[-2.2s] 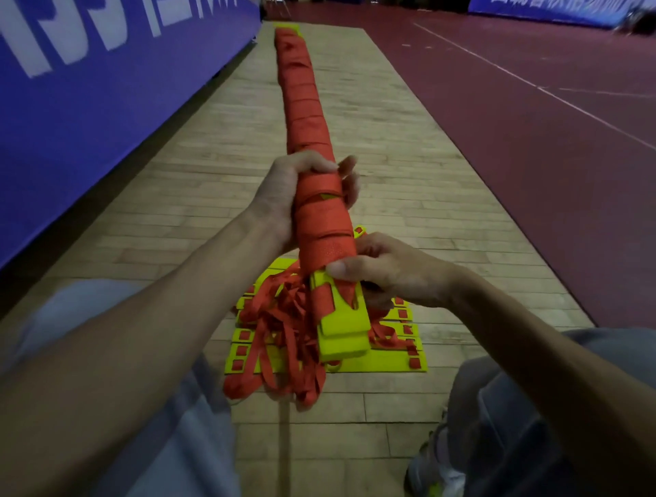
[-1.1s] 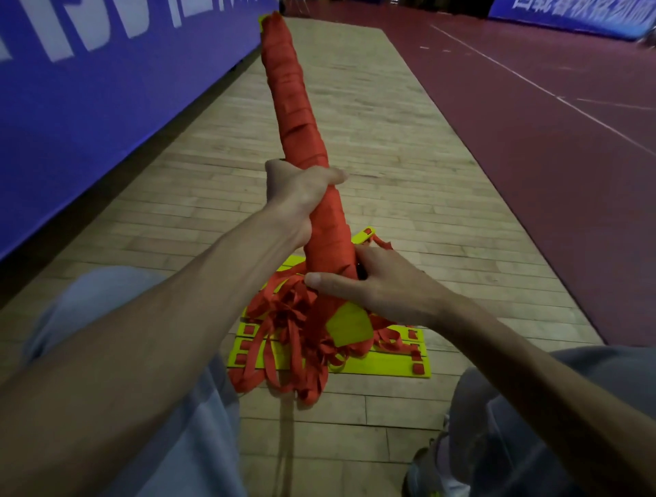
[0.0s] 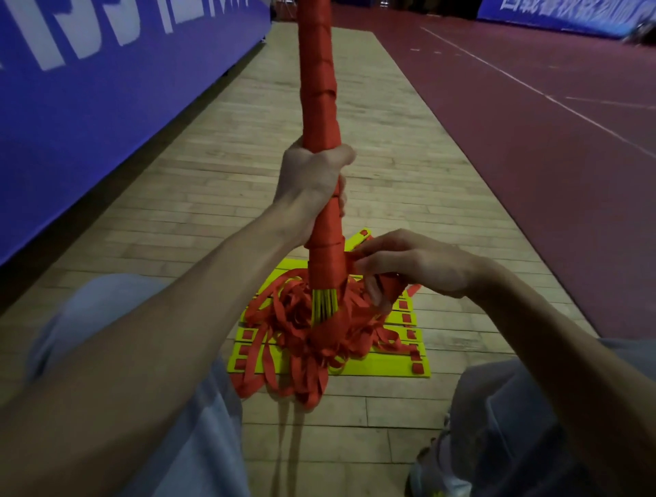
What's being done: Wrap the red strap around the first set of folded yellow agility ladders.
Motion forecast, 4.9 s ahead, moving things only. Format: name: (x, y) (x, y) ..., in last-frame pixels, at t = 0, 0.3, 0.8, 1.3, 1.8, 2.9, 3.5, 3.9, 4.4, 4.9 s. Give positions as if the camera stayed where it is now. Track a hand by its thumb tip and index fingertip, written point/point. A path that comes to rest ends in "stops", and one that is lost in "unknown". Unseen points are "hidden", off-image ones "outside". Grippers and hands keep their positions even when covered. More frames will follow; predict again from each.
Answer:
folded yellow agility ladder wrapped in red strap: (322, 143) (315, 146) (339, 134) (327, 141) (332, 136) (325, 132) (358, 152) (351, 149) (344, 142) (361, 147)
left hand: (352, 156)/(340, 156) (356, 145)/(326, 154) (375, 161)/(395, 124) (351, 182)/(348, 157) (347, 146)/(339, 149) (351, 148)/(327, 132) (381, 186)/(374, 169) (388, 185)/(394, 149) (373, 155)/(350, 139) (378, 169)/(363, 160)
right hand: (349, 264)/(358, 286) (301, 290)/(340, 282) (339, 302)/(354, 296) (373, 278)/(363, 284) (302, 271)/(348, 277) (377, 254)/(380, 270) (332, 272)/(365, 271) (330, 295)/(336, 284) (377, 258)/(366, 277) (312, 275)/(344, 280)

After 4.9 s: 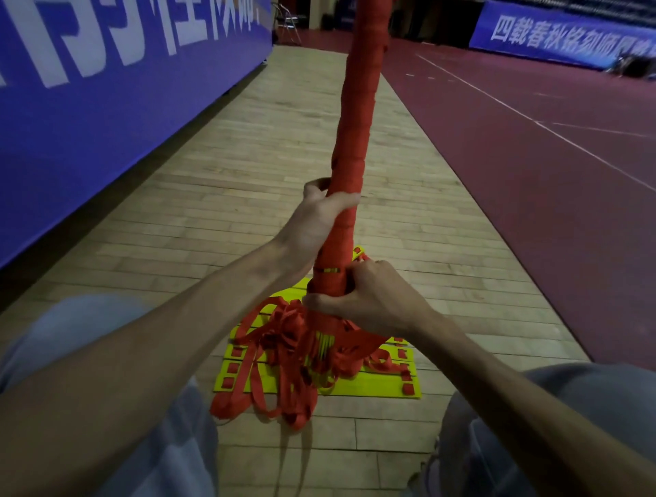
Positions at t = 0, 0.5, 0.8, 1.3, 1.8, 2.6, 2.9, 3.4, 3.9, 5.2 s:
folded yellow agility ladder wrapped in red strap: (347, 174) (339, 186) (340, 183) (343, 191) (332, 193) (317, 200) (317, 203) (337, 215) (332, 230) (322, 227)
left hand: (363, 196)/(350, 186) (370, 209)/(390, 158) (372, 207)/(356, 183) (367, 198)/(346, 156) (375, 190)/(357, 171) (321, 159)/(328, 174) (336, 171)/(324, 174) (366, 200)/(358, 192) (364, 200)/(370, 186) (350, 200)/(334, 200)
right hand: (298, 298)/(331, 302) (313, 333)/(306, 321) (349, 320)/(352, 320) (322, 286)/(338, 300) (313, 313)/(323, 303) (361, 270)/(356, 298) (314, 275)/(344, 303) (324, 320)/(342, 314) (338, 352)/(343, 337) (308, 318)/(363, 308)

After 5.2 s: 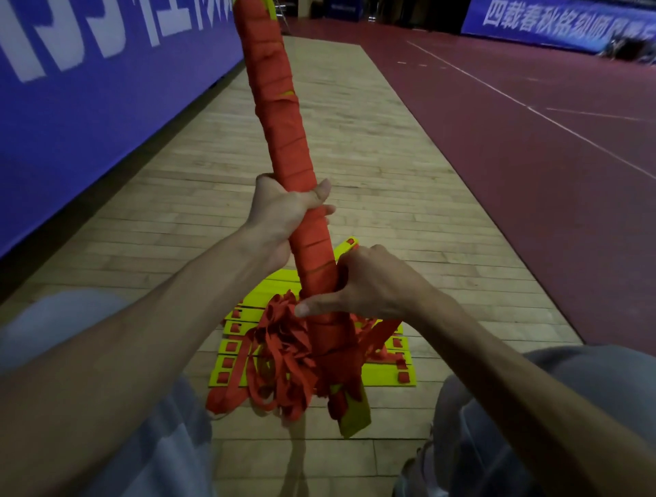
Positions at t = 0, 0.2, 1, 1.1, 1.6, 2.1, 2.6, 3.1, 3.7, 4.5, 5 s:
folded yellow agility ladder wrapped in red strap: (305, 215) (323, 208) (324, 227) (319, 226) (306, 230) (319, 241) (322, 240) (321, 226) (307, 204) (327, 220) (322, 225)
left hand: (334, 186)/(318, 187) (329, 200)/(336, 182) (360, 183)/(344, 180) (358, 178)/(334, 180) (319, 181)/(307, 187) (352, 204)/(335, 191) (318, 207)/(316, 195) (356, 192)/(342, 175) (345, 175)/(306, 162) (356, 215)/(352, 191) (366, 178)/(346, 187)
right hand: (293, 307)/(350, 296) (314, 299)/(344, 291) (357, 327)/(346, 311) (364, 315)/(355, 308) (335, 256)/(363, 285) (328, 289)/(359, 296) (305, 291)/(354, 291) (303, 290)/(324, 296) (342, 261)/(349, 289) (307, 295)/(334, 294) (315, 316)/(321, 304)

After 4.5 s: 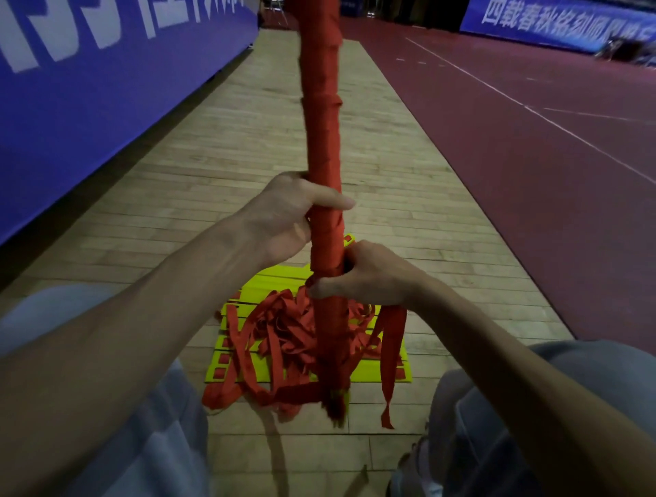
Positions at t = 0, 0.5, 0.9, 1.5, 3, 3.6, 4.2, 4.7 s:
folded yellow agility ladder wrapped in red strap: (326, 215) (321, 220) (313, 226) (318, 227) (314, 240) (301, 239) (313, 241) (325, 219)
left hand: (355, 210)/(351, 186) (365, 173)/(345, 182) (346, 168)/(321, 183) (346, 178)/(322, 163) (355, 191)/(340, 192) (292, 200)/(280, 198) (328, 197)/(318, 207) (355, 180)/(341, 172)
right hand: (305, 289)/(332, 289) (313, 310)/(319, 299) (357, 270)/(352, 285) (342, 259)/(342, 279) (343, 304)/(329, 274) (316, 294)/(339, 289) (311, 293)/(336, 282) (325, 287)/(333, 278)

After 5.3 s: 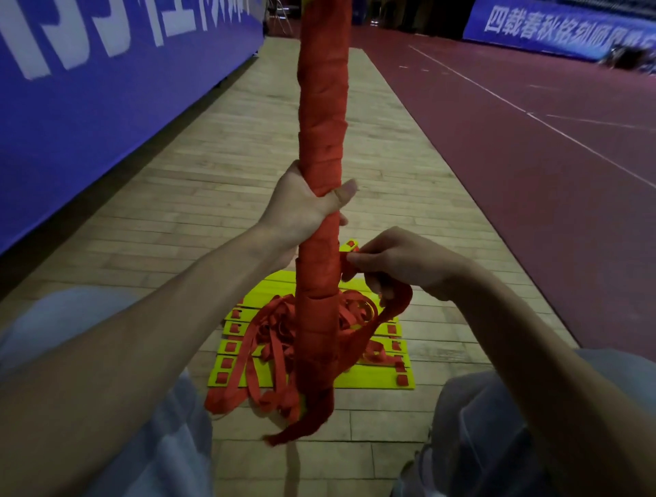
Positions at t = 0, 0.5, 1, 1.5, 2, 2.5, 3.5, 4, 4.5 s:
folded yellow agility ladder wrapped in red strap: (319, 231) (333, 228) (327, 235) (313, 236) (326, 246) (325, 250) (325, 243) (309, 240) (332, 229)
left hand: (354, 184)/(333, 175) (347, 187)/(341, 187) (354, 189)/(364, 161) (334, 186)/(319, 176) (378, 222)/(340, 196) (370, 207)/(359, 190) (348, 198)/(344, 187) (320, 197)/(305, 187) (368, 207)/(351, 195)
right hand: (345, 257)/(347, 280) (312, 273)/(352, 282) (304, 298)/(324, 295) (338, 271)/(338, 289) (293, 290)/(335, 300) (305, 283)/(334, 295) (359, 266)/(354, 285) (310, 267)/(335, 287) (323, 265)/(341, 272)

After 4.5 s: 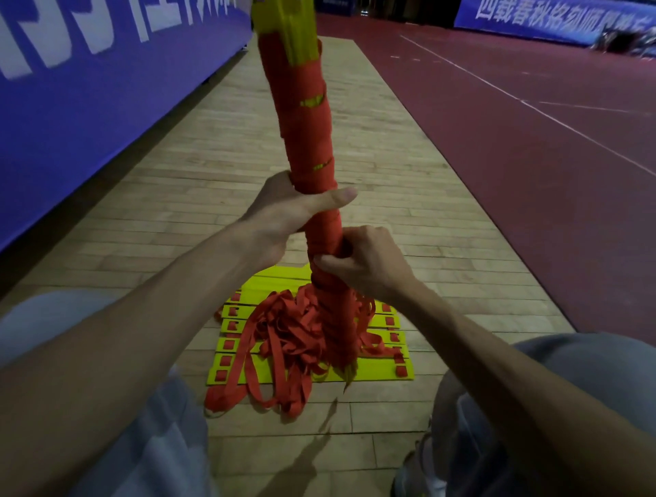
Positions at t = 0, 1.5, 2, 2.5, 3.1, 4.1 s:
folded yellow agility ladder wrapped in red strap: (322, 220) (336, 228) (330, 230) (313, 224) (339, 237) (341, 237)
left hand: (358, 196)/(340, 184) (375, 183)/(363, 180) (375, 194)/(355, 181) (363, 173)/(332, 162) (348, 184)/(331, 177) (358, 268)/(346, 235)
right hand: (315, 257)/(333, 264) (305, 257)/(328, 255) (311, 282)/(317, 237) (342, 237)/(332, 251) (313, 250)/(357, 249) (378, 227)/(366, 233)

